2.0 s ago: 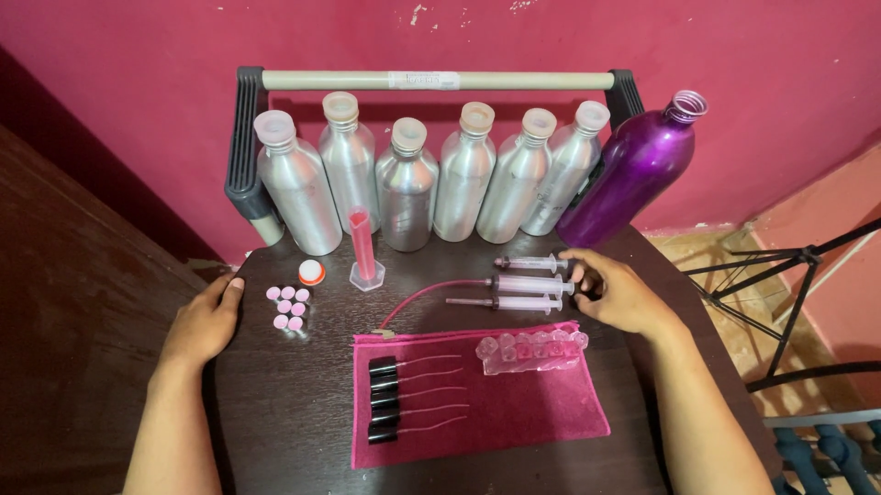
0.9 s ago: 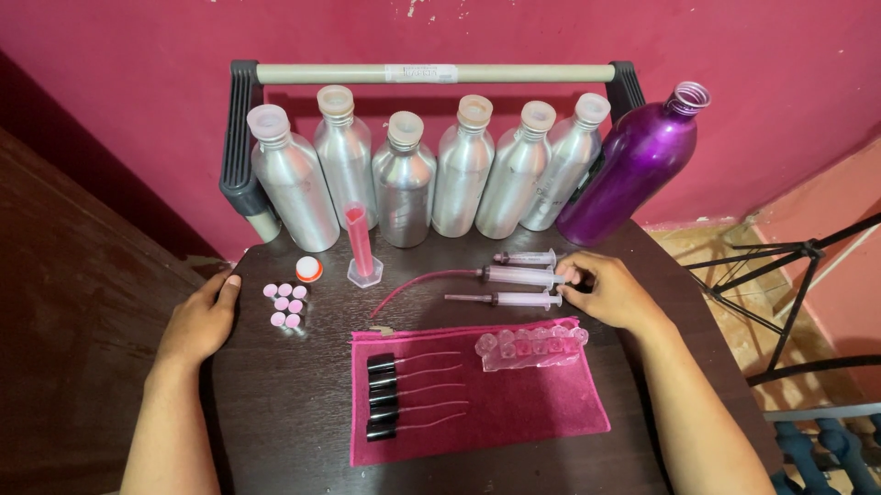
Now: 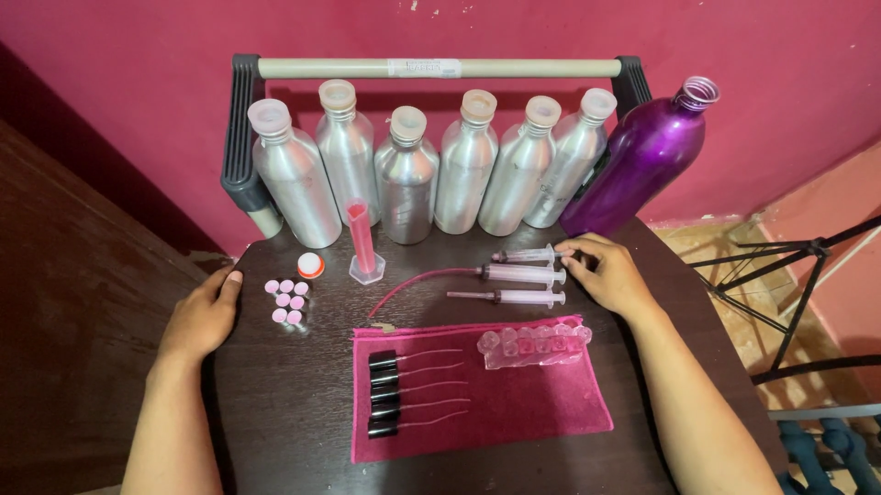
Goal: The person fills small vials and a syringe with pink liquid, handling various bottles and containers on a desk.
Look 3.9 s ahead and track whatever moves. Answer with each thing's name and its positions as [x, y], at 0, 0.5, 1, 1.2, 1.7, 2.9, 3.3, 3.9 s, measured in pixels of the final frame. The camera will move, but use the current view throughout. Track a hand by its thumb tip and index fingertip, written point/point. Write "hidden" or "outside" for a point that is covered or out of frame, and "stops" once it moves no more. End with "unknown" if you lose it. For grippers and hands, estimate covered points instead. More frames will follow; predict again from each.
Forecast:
left hand: [239, 271]/[235, 270] [242, 268]/[240, 267] [233, 274]/[236, 269] [234, 274]/[243, 280] [236, 271]/[244, 286] [232, 269]/[241, 283] [232, 270]/[244, 290] [232, 263]/[242, 278]
right hand: [567, 262]/[556, 248] [593, 257]/[576, 248] [669, 247]/[673, 246] [653, 242]/[662, 250] [651, 241]/[663, 250] [644, 238]/[654, 250] [642, 235]/[651, 249] [639, 232]/[650, 244]

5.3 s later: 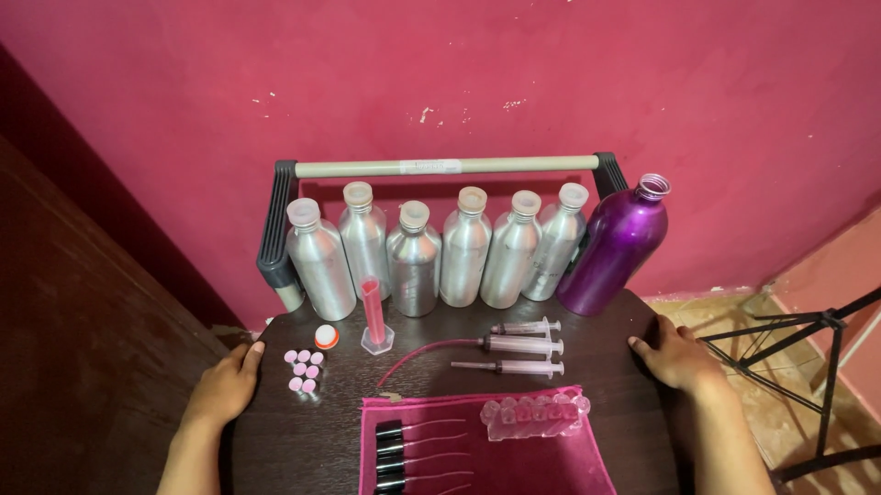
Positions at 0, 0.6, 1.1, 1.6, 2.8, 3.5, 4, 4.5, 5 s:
left hand: [258, 342]/[263, 367] [259, 342]/[262, 367] [259, 341]/[264, 362] [258, 342]/[262, 362] [260, 340]/[264, 358] [261, 339]/[264, 356] [261, 340]/[266, 358] [279, 336]/[273, 343] [280, 334]/[279, 340]
right hand: [630, 336]/[658, 319] [627, 333]/[655, 313] [627, 333]/[654, 313] [628, 333]/[654, 313] [627, 331]/[654, 311] [628, 330]/[654, 309] [628, 332]/[654, 311] [570, 236]/[574, 206] [570, 205]/[591, 189]

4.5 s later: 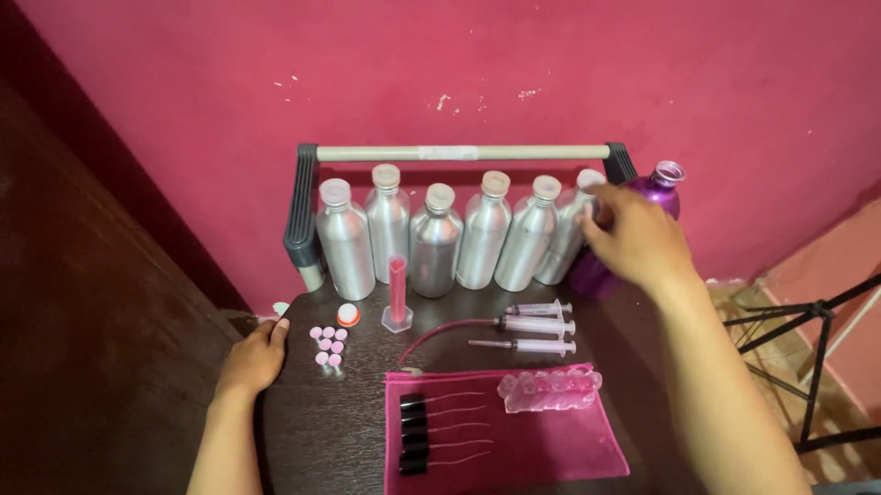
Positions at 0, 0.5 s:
right hand: [580, 223]/[583, 194] [578, 194]/[598, 179]

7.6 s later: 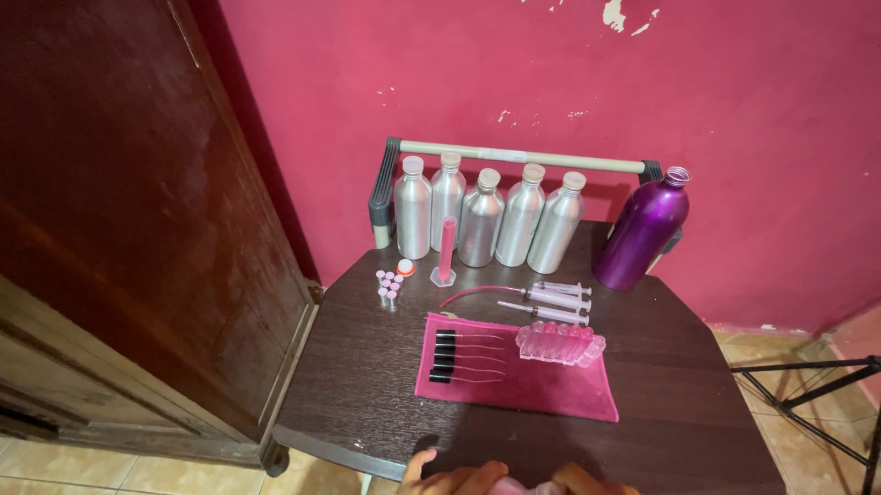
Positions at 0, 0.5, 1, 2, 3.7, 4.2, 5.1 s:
silver bottle with translucent cap: hidden hidden [557, 474] [654, 246] [640, 273] stops

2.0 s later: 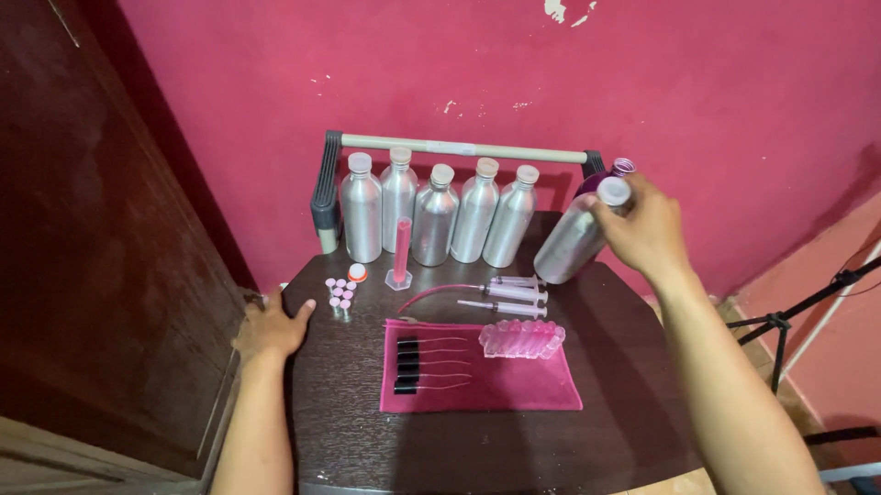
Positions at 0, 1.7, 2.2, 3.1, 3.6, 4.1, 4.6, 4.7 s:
silver bottle with translucent cap: [578, 237] [568, 260] stops
left hand: [311, 298]/[276, 288] [271, 291]/[272, 304] [269, 306]/[272, 321] [269, 317]/[259, 293] [264, 334]/[238, 357] [236, 295]/[281, 302] [264, 301]/[281, 311] [273, 303]/[280, 322]

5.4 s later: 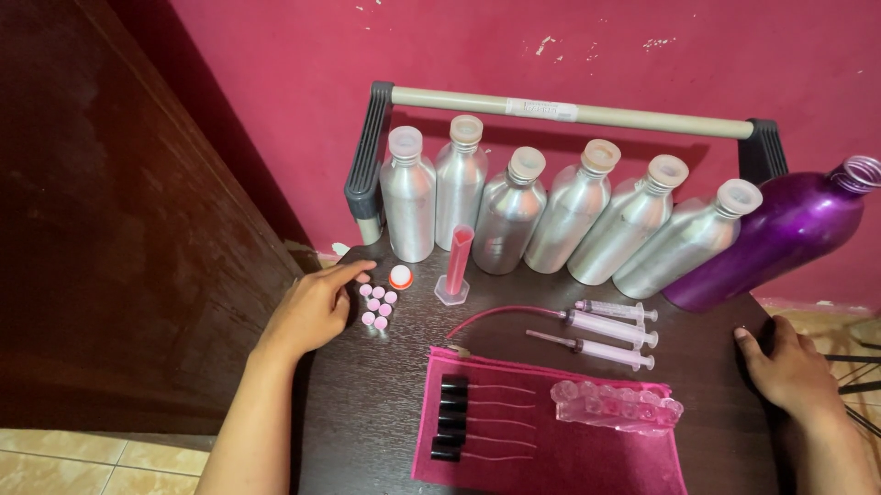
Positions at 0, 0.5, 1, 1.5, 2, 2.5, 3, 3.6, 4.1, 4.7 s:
left hand: [336, 296]/[373, 262] [331, 296]/[372, 256] [331, 300]/[371, 258] [329, 298]/[370, 259] [343, 296]/[382, 275] [331, 296]/[375, 286] [335, 292]/[378, 281] [343, 293]/[377, 290] [351, 296]/[376, 288] [332, 290]/[363, 287]

